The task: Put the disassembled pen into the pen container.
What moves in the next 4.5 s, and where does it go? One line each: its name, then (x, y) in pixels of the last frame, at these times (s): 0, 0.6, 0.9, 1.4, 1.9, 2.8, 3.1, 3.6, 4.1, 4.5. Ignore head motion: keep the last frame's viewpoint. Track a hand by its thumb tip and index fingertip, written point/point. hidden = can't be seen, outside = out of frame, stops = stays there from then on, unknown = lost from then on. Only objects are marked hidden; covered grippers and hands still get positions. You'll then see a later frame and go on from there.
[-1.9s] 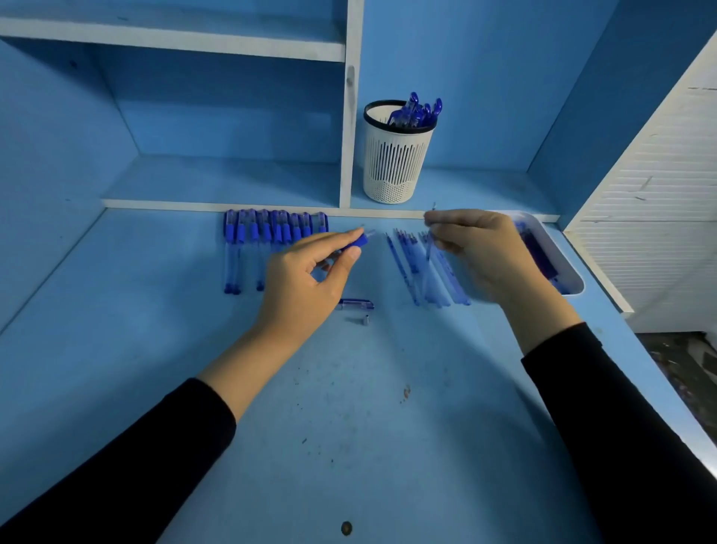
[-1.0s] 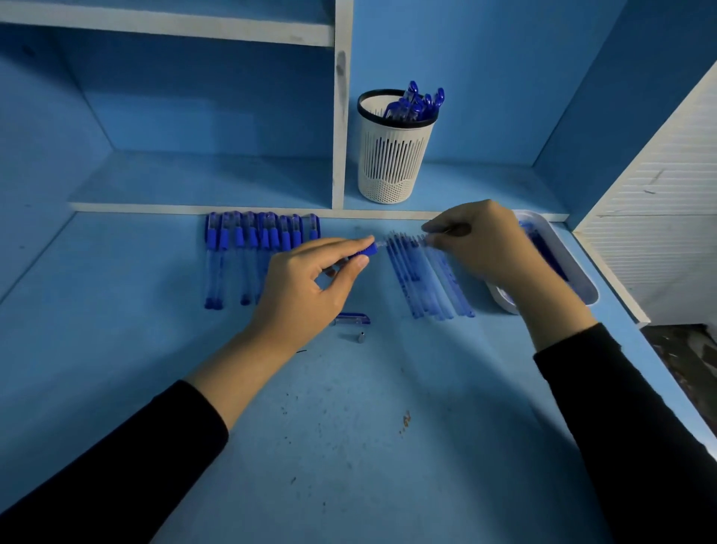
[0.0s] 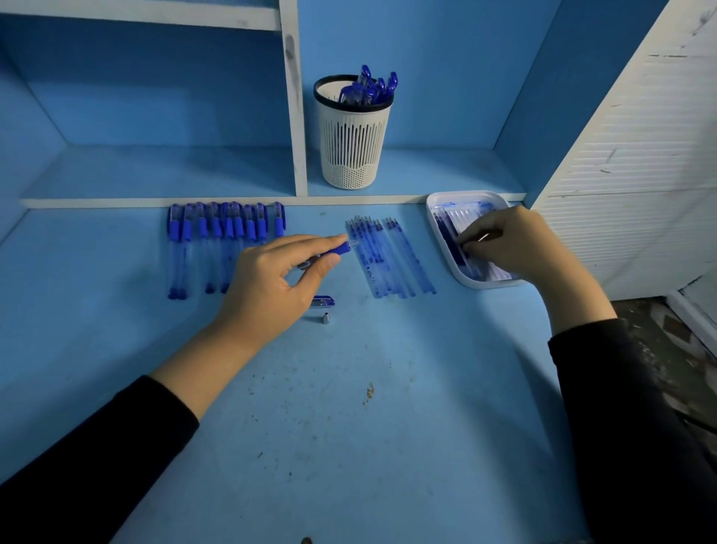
blue pen with clear barrel: (318, 258) (314, 257) (313, 257) (314, 257) (312, 254) (284, 272) (268, 282) (258, 293) (267, 301) (270, 305)
full blue ink refill: (457, 239) (459, 222) (411, 214) (400, 219) (384, 218) (331, 256) (316, 268) (306, 280) hidden hidden
small metal pen tip cone: (325, 319) (325, 319) (325, 319) (325, 319) (325, 319) (325, 319) (325, 319) (327, 311) (319, 292) (321, 296)
left hand: (332, 254)/(336, 232) (331, 255)/(335, 230) (330, 252)/(333, 230) (331, 253)/(334, 231) (326, 251)/(329, 229) (303, 267)/(306, 243) (285, 279)/(290, 255) (276, 291)/(280, 269) (285, 300)/(291, 279) (290, 304)/(298, 283)
right hand: (472, 247)/(456, 241) (463, 237)/(452, 220) (403, 221)/(413, 210) (391, 221)/(402, 215) (378, 233)/(367, 222) (345, 259)/(346, 248) (332, 278)/(331, 258) (333, 312)/(327, 306) (324, 301)/(322, 294) (323, 300)/(324, 288)

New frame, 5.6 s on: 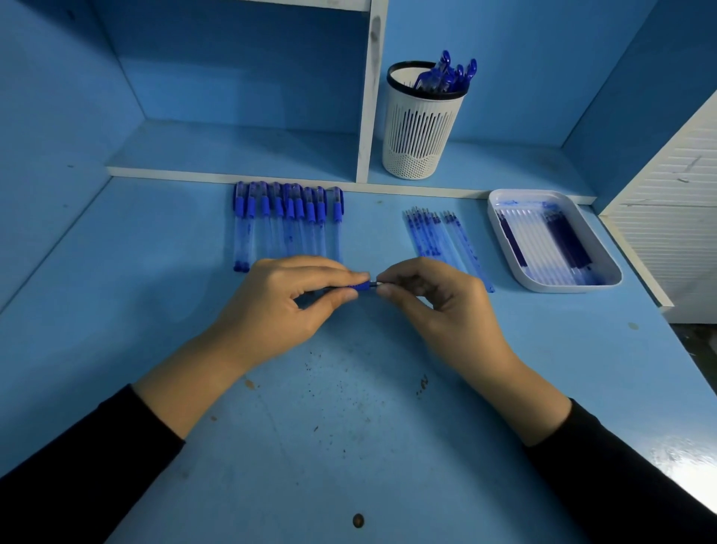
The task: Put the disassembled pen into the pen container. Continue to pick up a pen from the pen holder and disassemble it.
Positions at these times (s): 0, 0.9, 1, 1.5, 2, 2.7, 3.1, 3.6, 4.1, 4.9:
blue pen with clear barrel: (334, 289) (317, 272) (314, 271) (313, 273) (324, 289) (327, 295) (344, 262) (562, 7) (443, 72) hidden
blue pen cap with clip: (369, 286) (369, 286) (369, 284) (380, 279) (369, 285) (368, 292) (388, 253) outside (457, 55) hidden
small metal pen tip cone: (376, 285) (365, 265) (359, 264) (360, 265) (370, 283) hidden hidden hidden hidden hidden
left hand: (351, 288)/(360, 270) (336, 274)/(345, 257) (331, 272)/(340, 254) (328, 272)/(340, 254) (343, 286)/(355, 271) (346, 289)/(356, 276) (357, 263)/(359, 232) (320, 213)/(319, 187) (328, 211)/(320, 186) (299, 242)/(303, 212)
right hand: (381, 289)/(380, 282) (384, 282)/(390, 270) (384, 292)/(384, 276) (392, 275)/(385, 274) (382, 281)/(378, 279) (380, 285)/(374, 281) (400, 262)/(409, 242) outside (465, 46)/(464, 37) (353, 228)/(349, 214)

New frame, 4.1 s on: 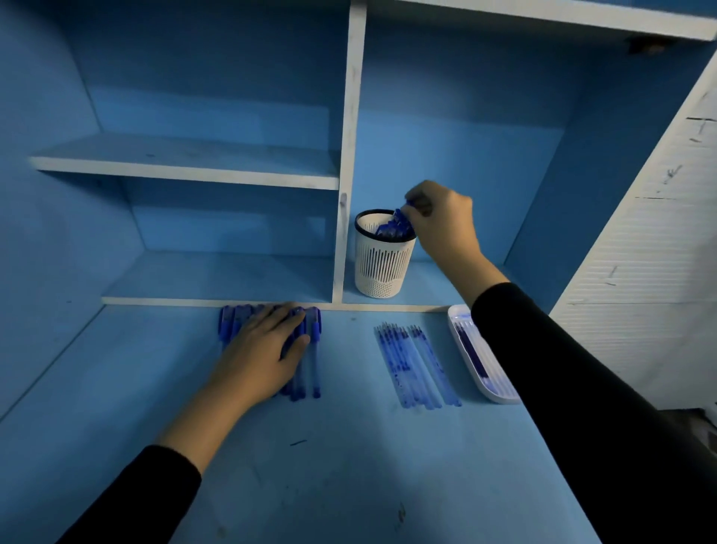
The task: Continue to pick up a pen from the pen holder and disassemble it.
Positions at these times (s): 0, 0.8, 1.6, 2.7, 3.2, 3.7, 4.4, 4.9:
blue pen with clear barrel: (315, 352) (315, 352) (333, 355) (320, 410) (316, 414) (319, 414) (289, 382) (295, 395)
blue pen cap with clip: hidden (315, 321) (319, 331) (358, 388) (355, 390) (360, 385) (352, 399) (350, 413)
small metal pen tip cone: hidden hidden hidden hidden hidden hidden (330, 353) (337, 371)
left hand: (307, 333)/(300, 308) (279, 369)/(284, 334) (285, 361)/(288, 327) (331, 410)/(337, 381) (326, 403)/(346, 381) (327, 405)/(355, 375) (310, 377)/(312, 350) (317, 390)/(319, 369)
right hand: (412, 206)/(411, 200) (329, 348)/(326, 335) (345, 362)/(338, 349) (362, 382)/(361, 367) (361, 390)/(367, 382) (370, 380)/(375, 374) (356, 386)/(356, 373) (352, 374)/(349, 362)

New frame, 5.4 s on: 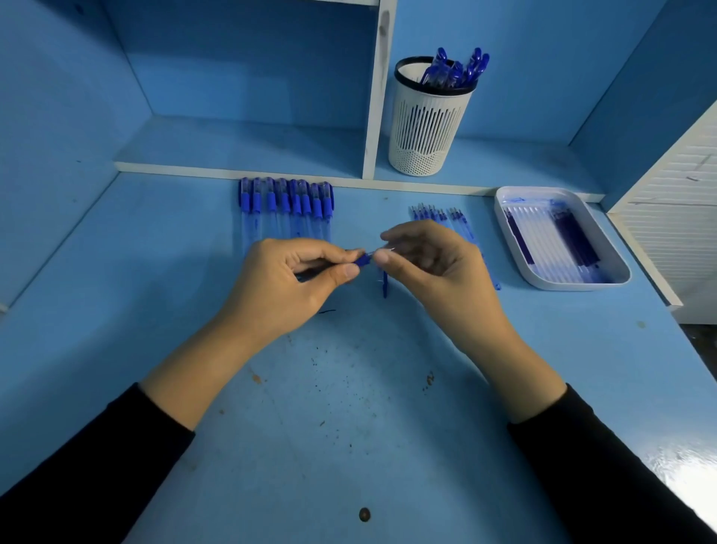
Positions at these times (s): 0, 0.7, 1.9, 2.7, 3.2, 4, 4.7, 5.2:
blue pen with clear barrel: (334, 268) (333, 271) (330, 265) (335, 273) (336, 272) (348, 244) (360, 221) (357, 218)
empty clear pen refill: hidden hidden (374, 251) (381, 261) (418, 243) (458, 207) (415, 247) (415, 248)
small metal pen tip cone: (379, 254) (383, 258) (406, 260) (395, 292) stops
left hand: (353, 270)/(359, 254) (354, 274)/(361, 256) (349, 268)/(355, 253) (355, 277)/(361, 260) (360, 273)/(366, 259) (370, 240)/(376, 224) (376, 217)/(381, 197) (376, 216)/(375, 193)
right hand: (379, 258)/(383, 247) (383, 267)/(381, 251) (411, 265)/(413, 254) (397, 281)/(406, 260) (460, 230)/(463, 226) (474, 191)/(476, 174) (407, 224)/(400, 214) (438, 213)/(432, 207)

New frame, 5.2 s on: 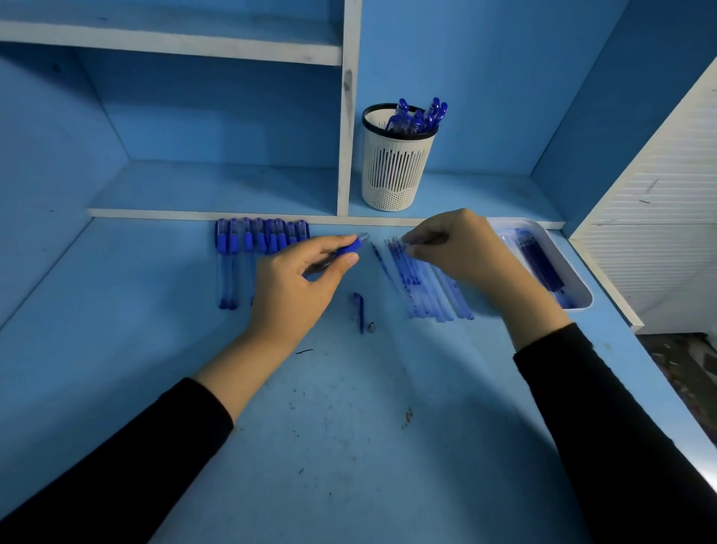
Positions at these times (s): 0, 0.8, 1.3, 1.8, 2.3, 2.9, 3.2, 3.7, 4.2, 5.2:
blue pen with clear barrel: (330, 258) (360, 278) (357, 278) (358, 280) (359, 280) (357, 281) (352, 281) (343, 284) (325, 299) (314, 315)
full blue ink refill: hidden (495, 265) (505, 267) (448, 235) (443, 239) (454, 229) (419, 251) (393, 264) (369, 288) (357, 308)
small metal pen tip cone: (371, 328) (371, 328) (371, 328) (371, 328) (371, 328) (371, 328) (371, 328) (371, 328) (371, 328) (370, 306)
left hand: (349, 255)/(347, 233) (378, 277)/(378, 254) (377, 278)/(378, 257) (380, 279)/(383, 256) (380, 279)/(383, 258) (377, 280)/(378, 259) (372, 279)/(374, 260) (362, 281)/(362, 263) (344, 299)/(350, 278) (336, 319)/(343, 295)
right hand: (410, 248)/(404, 242) (511, 275)/(496, 266) (506, 277)/(499, 271) (449, 249)/(449, 234) (446, 243)/(453, 234) (445, 241)/(455, 235) (414, 264)/(408, 251) (405, 265)/(412, 255) (387, 287)/(384, 274) (374, 315)/(374, 305)

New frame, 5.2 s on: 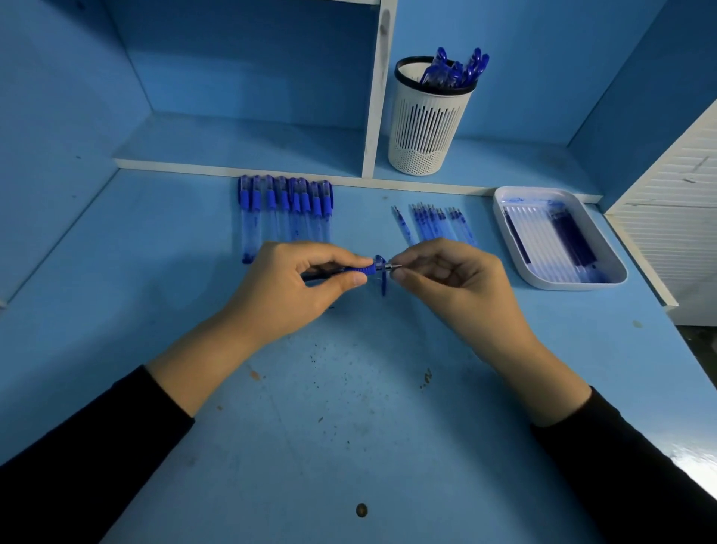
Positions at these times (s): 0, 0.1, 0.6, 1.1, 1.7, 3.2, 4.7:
blue pen with clear barrel: (337, 273) (338, 277) (338, 276) (339, 278) (339, 276) (317, 256) (329, 257)
blue pen cap with clip: (382, 277) (382, 277) (382, 277) (382, 277) (382, 277) (383, 265) (375, 242)
small metal pen tip cone: (394, 267) (394, 273) (391, 273) (390, 275) (393, 273) (360, 243) (373, 247)
left hand: (359, 278)/(367, 254) (362, 282)/(368, 259) (362, 282)/(368, 259) (362, 284)/(368, 260) (363, 281)/(369, 258) (340, 257)/(344, 245) (351, 260)/(347, 250)
right hand: (399, 276)/(398, 266) (393, 280)/(394, 271) (395, 277)/(393, 273) (393, 277)/(389, 273) (391, 278)/(390, 272) (373, 275)/(381, 266) (385, 252)/(399, 251)

